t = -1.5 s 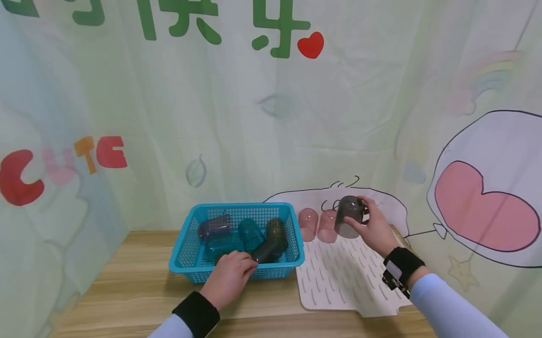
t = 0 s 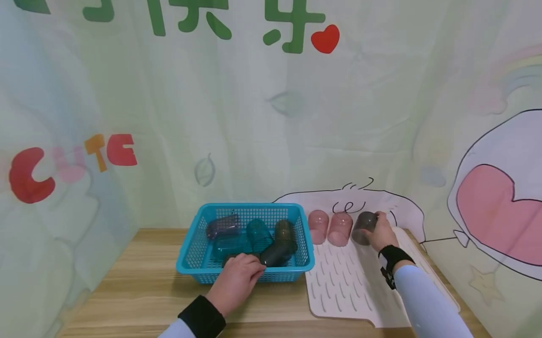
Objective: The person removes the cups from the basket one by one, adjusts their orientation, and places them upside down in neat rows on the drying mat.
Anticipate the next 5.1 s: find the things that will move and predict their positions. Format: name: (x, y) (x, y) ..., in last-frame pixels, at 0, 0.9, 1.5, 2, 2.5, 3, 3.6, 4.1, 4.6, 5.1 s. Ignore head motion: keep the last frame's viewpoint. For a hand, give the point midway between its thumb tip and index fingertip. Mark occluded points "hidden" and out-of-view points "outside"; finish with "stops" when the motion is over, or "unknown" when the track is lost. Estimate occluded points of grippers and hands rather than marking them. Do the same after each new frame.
left hand: (256, 269) (256, 270) (256, 270) (256, 269) (256, 269) (256, 269) (238, 244) (221, 231) (217, 232) (219, 238)
right hand: (358, 220) (355, 222) (357, 226) (336, 269) (333, 302) stops

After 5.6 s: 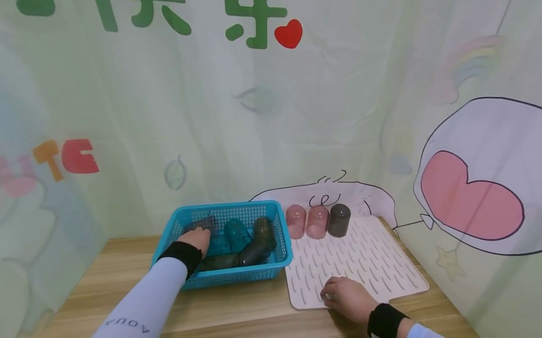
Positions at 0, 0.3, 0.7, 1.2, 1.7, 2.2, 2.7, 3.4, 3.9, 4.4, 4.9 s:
teal plastic cup: (218, 245) (218, 245) (218, 244) (216, 244) (214, 241) (217, 236) (225, 235) (241, 244) (251, 250) (262, 260) (267, 266)
left hand: (198, 241) (199, 240) (199, 241) (198, 239) (197, 236) (202, 234) (212, 232) (226, 239) (236, 244) (248, 253) (252, 258)

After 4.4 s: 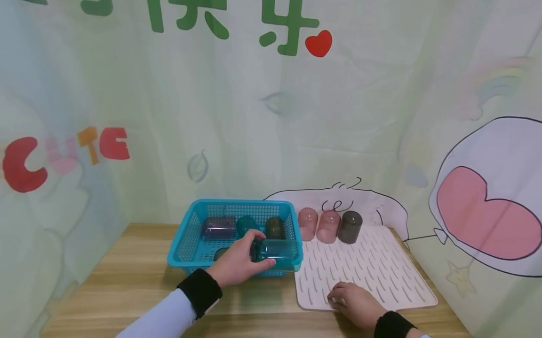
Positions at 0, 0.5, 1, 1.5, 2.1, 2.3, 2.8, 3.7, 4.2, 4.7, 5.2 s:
teal plastic cup: (275, 254) (280, 260) (283, 264) (283, 266) (284, 268) (284, 268) (299, 264) (345, 224) (361, 218) (374, 219) (379, 224)
left hand: (261, 247) (264, 252) (267, 256) (270, 258) (271, 259) (269, 258) (253, 260) (247, 263) stops
right hand: (319, 301) (319, 299) (290, 255) (264, 272) (265, 275) (266, 275) (280, 266) (333, 216) (350, 209) (365, 211) (372, 216)

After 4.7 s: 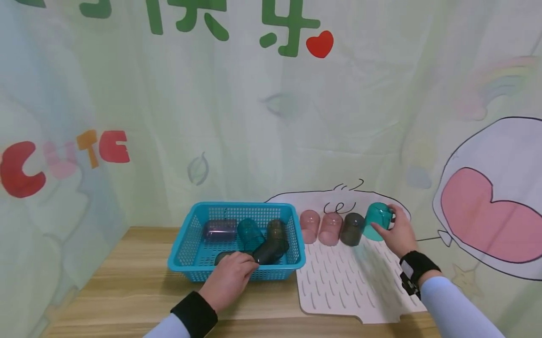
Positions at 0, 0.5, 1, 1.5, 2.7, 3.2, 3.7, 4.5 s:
left hand: (248, 267) (248, 267) (248, 267) (248, 267) (248, 267) (248, 267) (248, 267) (237, 246)
right hand: (368, 213) (375, 218) (371, 222) (367, 225) (360, 223) (327, 266) (322, 296) (321, 302)

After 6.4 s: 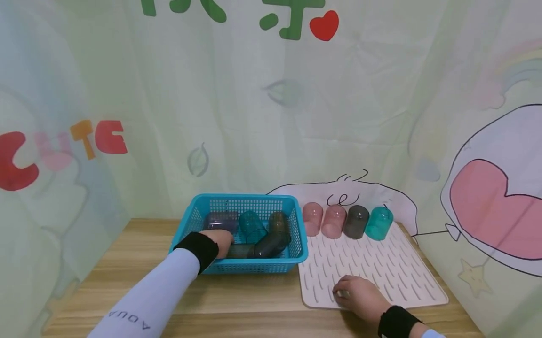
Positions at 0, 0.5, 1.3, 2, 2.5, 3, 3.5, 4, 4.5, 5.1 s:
amber plastic cup: (238, 252) (237, 252) (237, 244) (243, 237) (256, 242) (269, 252) (280, 261) (285, 270) (288, 279) (290, 285)
left hand: (219, 245) (219, 247) (220, 236) (226, 225) (235, 227) (248, 235) (257, 242) (265, 249) (270, 253) (270, 258)
right hand: (323, 295) (323, 295) (323, 296) (323, 296) (324, 296) (324, 296) (323, 296) (323, 297) (325, 299) (303, 253)

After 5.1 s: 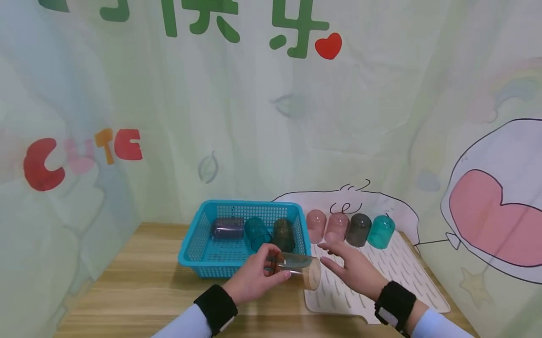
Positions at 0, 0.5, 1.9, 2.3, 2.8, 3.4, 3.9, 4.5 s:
amber plastic cup: (295, 269) (293, 270) (323, 242) (331, 236) (324, 240) (324, 246) stops
left hand: (275, 259) (276, 259) (255, 263) stops
right hand: (306, 256) (273, 271) (307, 233) (318, 225) (314, 230) (315, 236) stops

